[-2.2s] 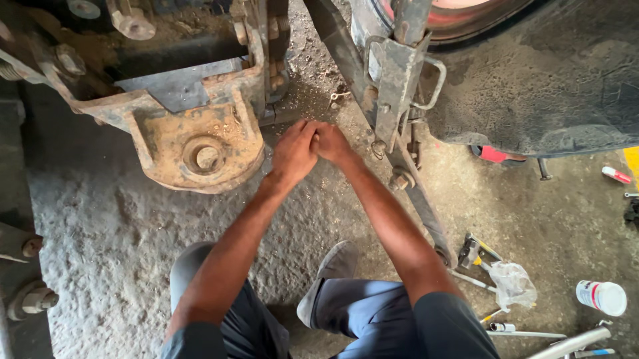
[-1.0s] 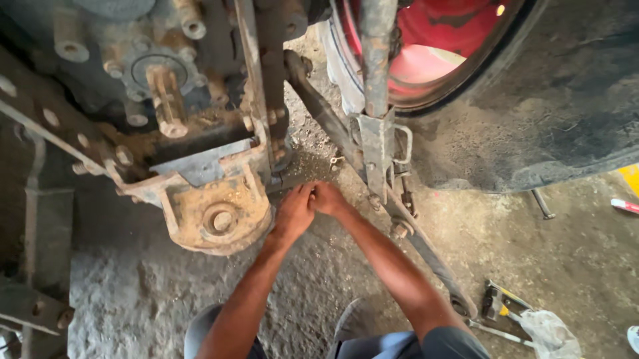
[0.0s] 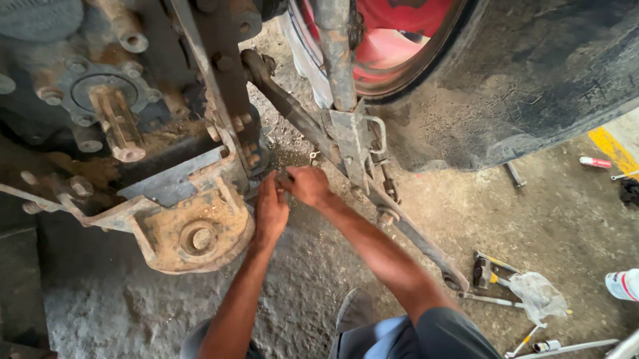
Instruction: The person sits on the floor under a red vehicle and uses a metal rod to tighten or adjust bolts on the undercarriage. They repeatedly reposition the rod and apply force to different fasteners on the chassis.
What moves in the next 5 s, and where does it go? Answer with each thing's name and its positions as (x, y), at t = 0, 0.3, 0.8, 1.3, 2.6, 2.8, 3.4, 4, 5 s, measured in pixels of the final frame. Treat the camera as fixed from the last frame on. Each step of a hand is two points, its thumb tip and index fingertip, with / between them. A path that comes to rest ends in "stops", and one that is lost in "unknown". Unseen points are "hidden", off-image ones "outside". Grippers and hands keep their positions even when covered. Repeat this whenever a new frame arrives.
long steel rod: (266, 182) (271, 184) (269, 182) (296, 209) (278, 164) (280, 160) (277, 165) (274, 164) (295, 228)
left hand: (280, 190)/(274, 170) (287, 196)/(283, 175) (287, 201)/(283, 192) (286, 184)/(283, 190) (264, 176)/(257, 160) (263, 175)/(255, 158) (263, 180)/(255, 165) (261, 179)/(255, 164) (275, 183)/(268, 169)
right hand: (281, 181)/(291, 179) (290, 183)/(290, 177) (278, 195)/(289, 183) (303, 218)/(304, 215) (278, 179)/(281, 174) (279, 175)/(281, 177) (280, 181)/(279, 171) (281, 180)/(284, 176) (308, 221)/(311, 216)

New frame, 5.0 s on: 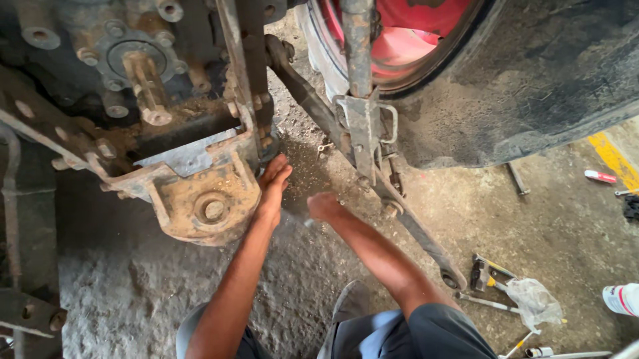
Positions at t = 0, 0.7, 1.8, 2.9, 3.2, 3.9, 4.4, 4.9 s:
long steel rod: (301, 217) (291, 194) (275, 157) (272, 159) (273, 162) (277, 155) stops
right hand: (314, 212)/(317, 207) (292, 187)/(297, 183) (282, 158)/(282, 153) (278, 162)/(279, 154) (277, 165)/(278, 158) (285, 161)/(290, 152) stops

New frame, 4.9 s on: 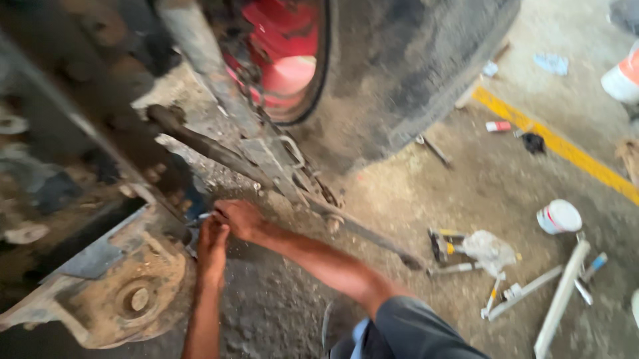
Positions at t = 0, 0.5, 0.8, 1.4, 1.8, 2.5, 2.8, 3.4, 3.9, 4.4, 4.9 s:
long steel rod: (208, 215) (222, 222) (222, 226) (224, 236) (218, 237) (213, 218) (220, 224) (219, 240) (224, 238) (216, 221) (194, 213)
left hand: (225, 224)/(216, 213) (232, 236)/(228, 224) (235, 238)/(231, 228) (238, 242)/(229, 230) (236, 240)/(223, 228) (234, 242)/(218, 228) (237, 243)/(219, 226) (238, 244)/(226, 230) (238, 247)/(232, 239) (237, 238)/(215, 219) (238, 234)/(226, 222)
right hand: (213, 213)/(218, 210) (227, 236)/(229, 227) (231, 244)/(232, 233) (237, 245)/(240, 238) (231, 244)/(228, 237) (212, 221)/(213, 217) (221, 209)/(226, 213) (232, 249)/(228, 241) (234, 245)/(232, 239) (220, 218)/(220, 217) (178, 179)/(197, 187)

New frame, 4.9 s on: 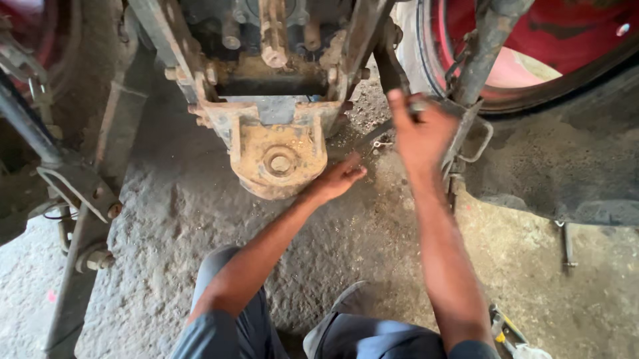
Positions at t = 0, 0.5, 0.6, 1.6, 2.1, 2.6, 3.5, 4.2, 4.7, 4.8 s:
long steel rod: (379, 130) (425, 108) (389, 105) (312, 122) (279, 147) (272, 149) (278, 145) (278, 145) (287, 146) (279, 144)
rusty splined PTO shaft: (274, 31) (274, 31) (274, 31) (274, 31) (274, 31) (274, 31) (285, 11) (289, 20) (294, 22) (288, 18)
left hand: (367, 169)/(359, 152) (385, 187)/(394, 156) (379, 196)/(392, 177) (232, 99)/(239, 91) (309, 127)/(303, 114) (325, 142)/(316, 134) (331, 142)/(323, 127) (330, 135)/(325, 118) (326, 139)/(320, 125) (325, 137)/(320, 125)
right hand: (395, 92)/(397, 109) (546, 74)/(506, 97) (496, 74)/(468, 95) (387, 99)/(371, 111) (335, 113)/(333, 128) (301, 26)/(305, 41) (281, 10)/(262, 19) (272, 44)/(283, 57) (288, 20)/(274, 14) (282, 20)/(268, 21)

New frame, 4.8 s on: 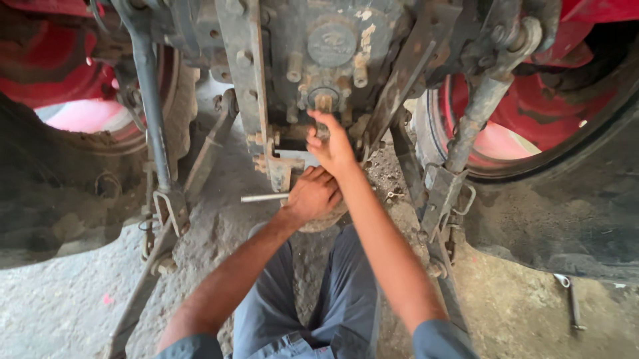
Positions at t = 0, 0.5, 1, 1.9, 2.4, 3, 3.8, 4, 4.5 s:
right hand: (320, 115)/(310, 113) (310, 126)/(317, 126) (322, 121)/(310, 112) (321, 113)/(317, 112) (314, 118)/(316, 121) (320, 118)/(317, 119) (321, 121)/(312, 116) (316, 123)/(313, 123) (314, 131)/(333, 117)

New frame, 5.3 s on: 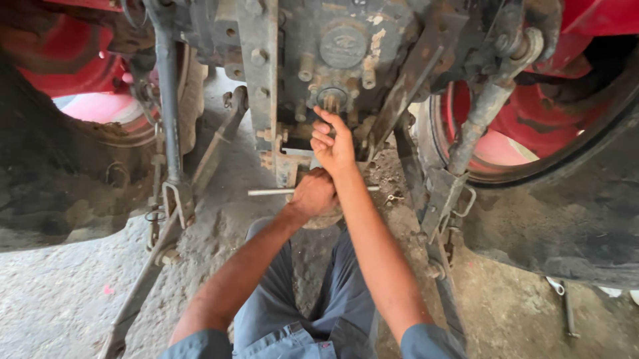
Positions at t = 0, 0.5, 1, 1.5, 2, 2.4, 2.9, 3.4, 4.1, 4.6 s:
right hand: (328, 113)/(318, 110) (320, 125)/(328, 129) (322, 114)/(316, 118) (316, 120)/(322, 121) (317, 125)/(343, 107) (318, 128)/(330, 120) (323, 114)/(320, 116) (316, 118)/(327, 118) (329, 115)/(320, 107) (327, 114)/(324, 114)

